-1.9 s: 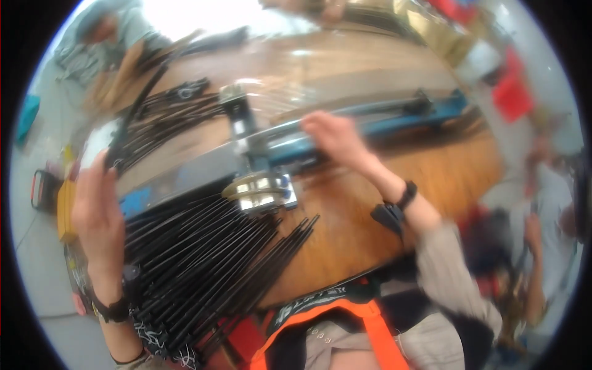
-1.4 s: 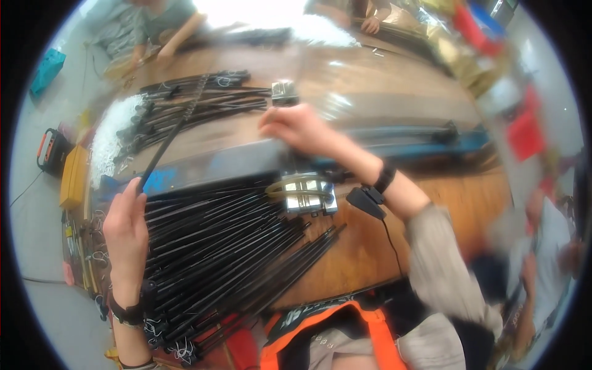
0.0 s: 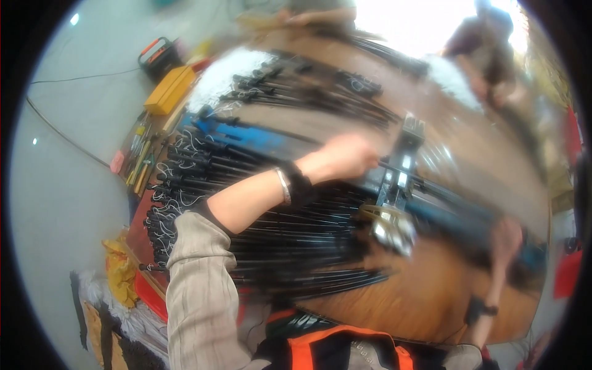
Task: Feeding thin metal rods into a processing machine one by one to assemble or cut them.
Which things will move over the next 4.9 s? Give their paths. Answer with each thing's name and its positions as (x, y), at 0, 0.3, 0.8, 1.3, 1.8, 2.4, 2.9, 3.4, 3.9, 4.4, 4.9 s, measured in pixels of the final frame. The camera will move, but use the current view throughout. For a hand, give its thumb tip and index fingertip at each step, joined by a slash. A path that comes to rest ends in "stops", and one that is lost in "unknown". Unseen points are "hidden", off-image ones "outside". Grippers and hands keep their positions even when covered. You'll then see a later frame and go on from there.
black metal shaft rod: (324, 145) (328, 146) (333, 149) (357, 147) hidden hidden hidden hidden hidden hidden hidden
black metal shaft rod: hidden hidden hidden hidden (326, 282) (288, 300) (369, 288) (452, 206) (433, 202) (377, 199) (306, 157)
long thin coil spring: hidden hidden hidden hidden hidden hidden hidden (495, 261) (490, 256) (471, 247) (427, 167)
left hand: (374, 169)/(367, 165) (376, 167)/(369, 162) (370, 159)/(363, 159) (365, 147)/(369, 146) (327, 292)/(329, 286) (339, 293)/(343, 287) (362, 287)/(363, 282) (439, 210)/(460, 204) (421, 204)/(449, 202) (364, 205)/(397, 196) (334, 138)/(342, 128)
right hand: (502, 227)/(503, 225) (491, 223)/(495, 213) (437, 239)/(443, 229) (424, 244)/(429, 240) (399, 268)/(402, 265) (403, 273)/(402, 266) (407, 286)/(406, 274) (475, 242)/(484, 237) (472, 235)/(488, 225) (450, 240)/(458, 233) (466, 227)/(475, 221)

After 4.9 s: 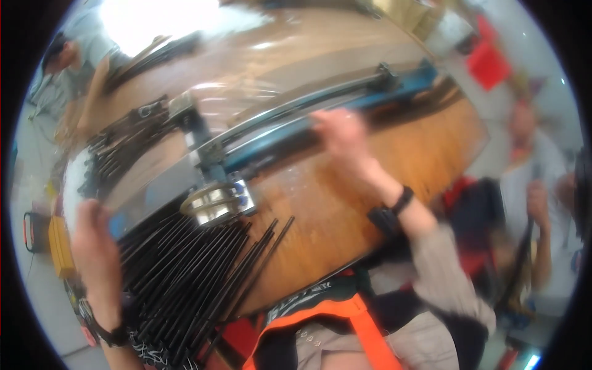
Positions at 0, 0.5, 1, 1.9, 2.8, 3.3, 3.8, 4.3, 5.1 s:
black metal shaft rod: (123, 223) (98, 234) (118, 223) (161, 187) (160, 170) (142, 142) (127, 112) stops
black metal shaft rod: (248, 287) (248, 287) (248, 287) (248, 287) (248, 287) (248, 285) (253, 282) (254, 292) (224, 159)
long thin coil spring: (198, 128) (114, 133) (212, 113) (276, 111) hidden hidden hidden hidden hidden
long thin coil spring: hidden hidden hidden hidden hidden hidden (354, 162) (371, 162) (345, 145)
left hand: (107, 203)/(104, 190) (86, 258)/(79, 246) (108, 231)/(103, 220) (177, 167)/(174, 172) (168, 164)/(164, 166) (258, 279)/(254, 277) (263, 273)/(257, 267) (265, 292)/(258, 274) (246, 161)/(267, 134)
right hand: (304, 125)/(304, 112) (178, 149)/(177, 146) (292, 96)/(285, 100) (325, 128)/(318, 116) (287, 166)/(287, 156) (305, 163)/(300, 160) (294, 214)/(290, 209) (305, 229)/(302, 218) (342, 125)/(348, 119)

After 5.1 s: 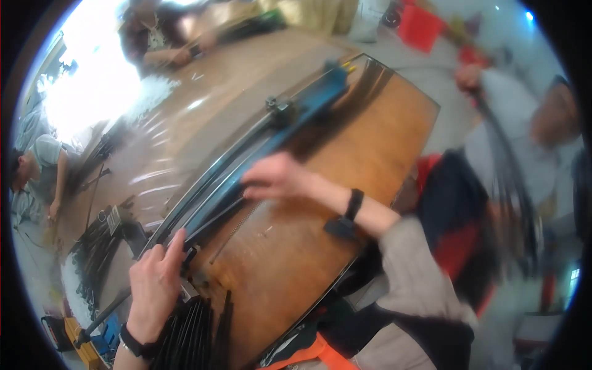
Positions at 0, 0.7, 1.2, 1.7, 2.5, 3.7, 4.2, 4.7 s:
black metal shaft rod: (165, 253) (139, 303) hidden outside (105, 354) (120, 296) (121, 293) (123, 288)
long thin coil spring: (264, 199) (242, 225) (187, 199) (143, 174) (91, 249) (194, 194) (186, 202) hidden
left hand: (173, 259)/(176, 234) (142, 303)/(137, 281) unknown
right hand: (254, 181)/(258, 172) (200, 251)/(188, 226) (172, 179)/(162, 175) (168, 226)/(165, 224) (138, 263)/(137, 254) (269, 125)/(266, 125) (244, 166)/(225, 160) (222, 252)/(210, 248)

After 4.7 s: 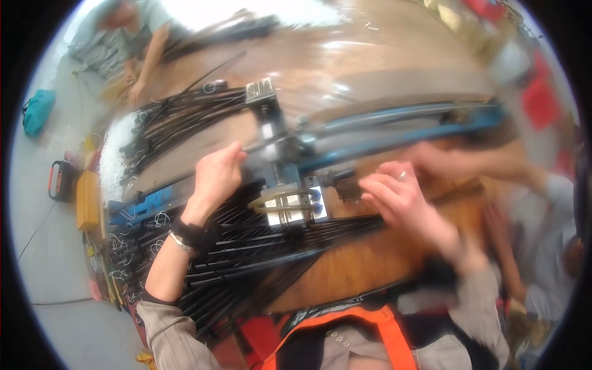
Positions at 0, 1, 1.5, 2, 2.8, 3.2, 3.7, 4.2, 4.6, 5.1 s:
black metal shaft rod: hidden (285, 255) (306, 254) (224, 239) (131, 206) (134, 201) (145, 199) (200, 169) (196, 170) (205, 167)
long thin coil spring: hidden (432, 207) (448, 208) (376, 158) (208, 82) (203, 89) (290, 108) (348, 124) (355, 122) (334, 125)
left hand: (240, 154)/(235, 157) (212, 183)/(212, 169) (304, 259)/(317, 238) (259, 217)/(270, 192) (133, 218)/(125, 193) (136, 210)/(129, 188) (150, 204)/(147, 188) (247, 155)/(238, 159) (254, 154)/(241, 155) (256, 148)/(250, 153)
right hand: (367, 192)/(366, 181) (373, 237)/(374, 235) (386, 230)/(399, 209) (440, 179)/(438, 168) (252, 141)/(252, 133) (250, 143)/(253, 135) (376, 110)/(371, 114) (434, 112)/(434, 110) (434, 111)/(434, 110) (386, 170)/(383, 159)

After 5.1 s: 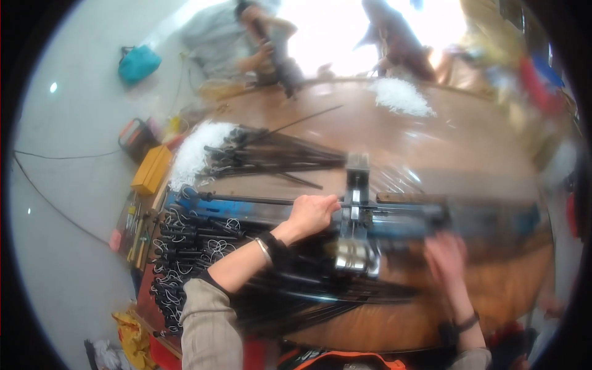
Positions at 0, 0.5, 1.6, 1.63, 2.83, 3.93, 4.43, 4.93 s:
black metal shaft rod: hidden hidden (345, 291) (349, 291) (226, 209) (278, 201) (289, 205) (284, 202)
long thin coil spring: hidden hidden (453, 282) (456, 282) (310, 145) (420, 207) hidden hidden
left hand: (338, 205)/(331, 207) (336, 207)/(329, 208) (349, 299)/(365, 288) (350, 301)/(367, 288) (226, 216)/(228, 202) (329, 205)/(321, 206) (325, 205)/(318, 207) (331, 207)/(324, 208)
right hand: (430, 254)/(431, 244) (403, 255)/(404, 249) (438, 278)/(440, 279) (435, 279)/(438, 280) (327, 204)/(331, 202) (473, 212)/(474, 207) (414, 259)/(418, 246) (400, 252)/(402, 243)

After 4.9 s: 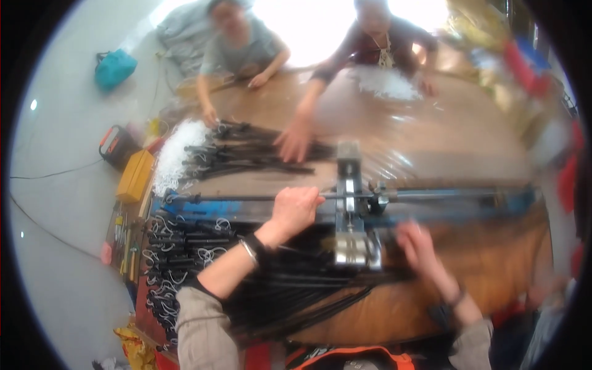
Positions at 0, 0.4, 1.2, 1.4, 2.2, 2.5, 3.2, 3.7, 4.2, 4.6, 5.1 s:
black metal shaft rod: hidden (300, 287) (293, 243) (250, 161) (202, 183) (203, 205) (271, 197) (268, 197) (276, 198) (285, 201) (264, 173)
black metal shaft rod: hidden hidden hidden hidden (282, 276) (282, 276) hidden hidden hidden hidden (312, 276)
long thin coil spring: hidden (454, 274) hidden hidden (384, 145) (323, 99) (411, 199) (413, 193) hidden hidden hidden
left hand: (323, 199)/(316, 201) (277, 218)/(281, 211) (305, 242)/(319, 231) (234, 185)/(242, 163) (186, 207)/(189, 184) (198, 215)/(199, 198) (303, 201)/(302, 197) (324, 198)/(316, 199) (317, 196)/(311, 200) (311, 194)/(306, 198) (276, 182)/(281, 173)
right hand: (399, 240)/(400, 231) (403, 290)/(399, 282) (449, 241)/(452, 232) (431, 212)/(432, 207) (358, 181)/(356, 177) (335, 183)/(336, 178) (471, 195)/(471, 192) (472, 193)/(472, 192) (425, 241)/(426, 229) (398, 243)/(397, 232) (398, 280)/(401, 278)

